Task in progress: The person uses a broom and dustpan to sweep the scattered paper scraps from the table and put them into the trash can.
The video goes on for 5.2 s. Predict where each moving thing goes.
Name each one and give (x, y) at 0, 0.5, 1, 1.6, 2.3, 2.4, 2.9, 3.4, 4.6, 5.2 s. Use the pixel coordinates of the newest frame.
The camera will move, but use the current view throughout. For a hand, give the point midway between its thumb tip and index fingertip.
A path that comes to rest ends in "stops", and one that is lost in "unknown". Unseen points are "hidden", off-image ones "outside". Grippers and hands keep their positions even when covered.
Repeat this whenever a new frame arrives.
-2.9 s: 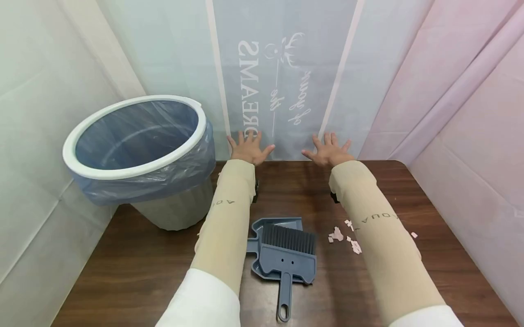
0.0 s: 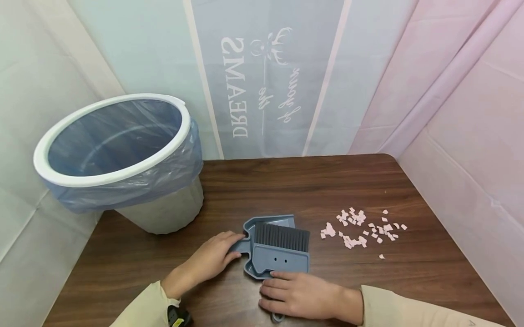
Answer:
blue-gray hand broom: (281, 255) (283, 256) (285, 249) (295, 228) (362, 221) (363, 223) (354, 223) (338, 229) (325, 225) (343, 229)
pile of pink paper scraps: (340, 233) (340, 233) (340, 233) (340, 233) (340, 233) (340, 233) (339, 237) (326, 239) (323, 243) (322, 246)
right hand: (272, 309) (278, 303) (287, 276) (309, 238) (375, 209) (376, 210) (362, 210) (350, 212) (335, 225) (352, 219)

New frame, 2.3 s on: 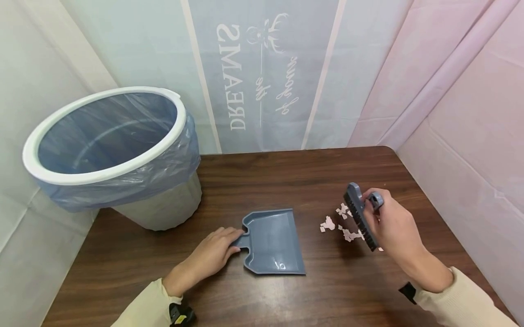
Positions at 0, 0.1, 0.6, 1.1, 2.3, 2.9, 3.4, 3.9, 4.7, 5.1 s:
blue-gray hand broom: (362, 213) (364, 215) (354, 216) (337, 222) (324, 218) (342, 222) (323, 220) (294, 219) (312, 223) (300, 228)
pile of pink paper scraps: (338, 228) (338, 228) (339, 228) (325, 230) (321, 235) (320, 238) (316, 237) (289, 240) (267, 245) (268, 245)
right hand: (375, 199) (376, 200) (362, 202) (349, 204) (334, 217) (352, 209) (330, 215) (304, 212) (325, 202) (314, 208)

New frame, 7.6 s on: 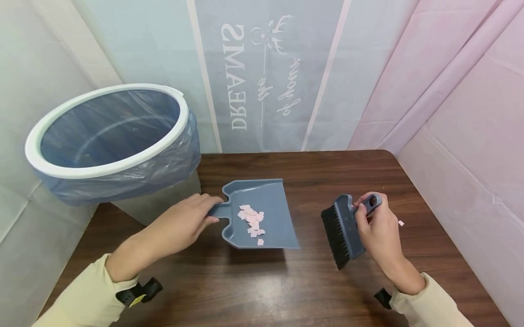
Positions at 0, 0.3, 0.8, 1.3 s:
blue-gray dustpan: (257, 214) (255, 200) (240, 176) (198, 138)
pile of pink paper scraps: (252, 221) (251, 206) (234, 184) (195, 148)
left hand: (222, 211) (217, 196) (193, 173) (139, 137)

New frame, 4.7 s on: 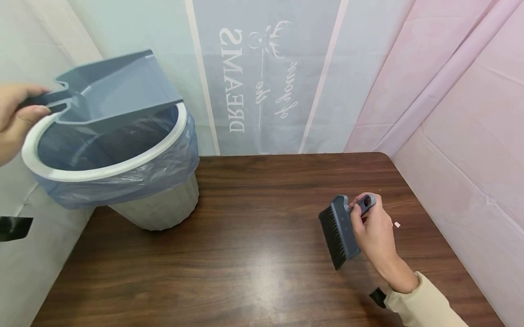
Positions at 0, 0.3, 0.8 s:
blue-gray dustpan: (116, 89) (132, 98) (168, 112)
left hand: (42, 91) (61, 97) (99, 113)

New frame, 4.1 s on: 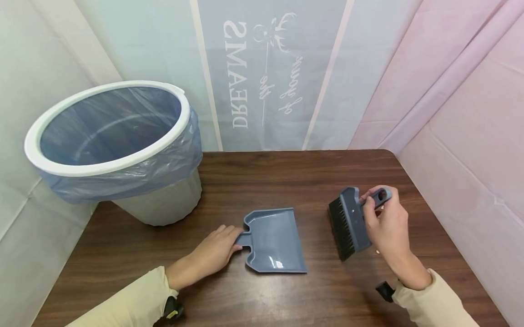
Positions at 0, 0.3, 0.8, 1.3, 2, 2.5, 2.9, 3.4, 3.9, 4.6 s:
blue-gray hand broom: (353, 220) (375, 213) (382, 213) (373, 216) (354, 218) (337, 220) (339, 211) (327, 198) (325, 210) (339, 223)
pile of pink paper scraps: hidden (355, 218) (355, 218) (358, 221) (345, 222) (322, 225) (315, 227) (315, 227) (314, 228) (316, 244)
right hand: (378, 195) (404, 189) (399, 194) (386, 197) (365, 199) (355, 198) (359, 189) (338, 197) (337, 209) (355, 212)

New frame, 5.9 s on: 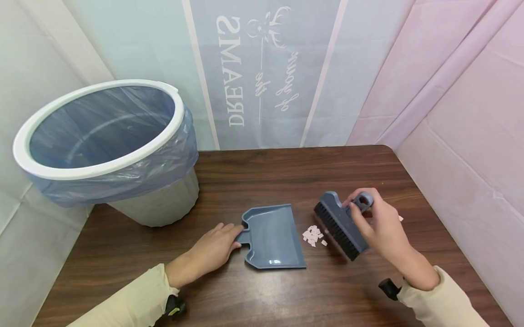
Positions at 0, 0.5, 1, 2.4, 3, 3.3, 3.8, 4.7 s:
blue-gray hand broom: (344, 223) (338, 216) (316, 228) (309, 227) (313, 222) (311, 224) (317, 220) (318, 222)
pile of pink paper scraps: (314, 236) (314, 236) (306, 236) (281, 239) stops
right hand: (359, 202) (346, 212) (324, 210) (326, 201) (333, 196) (329, 197) (334, 197) (339, 196)

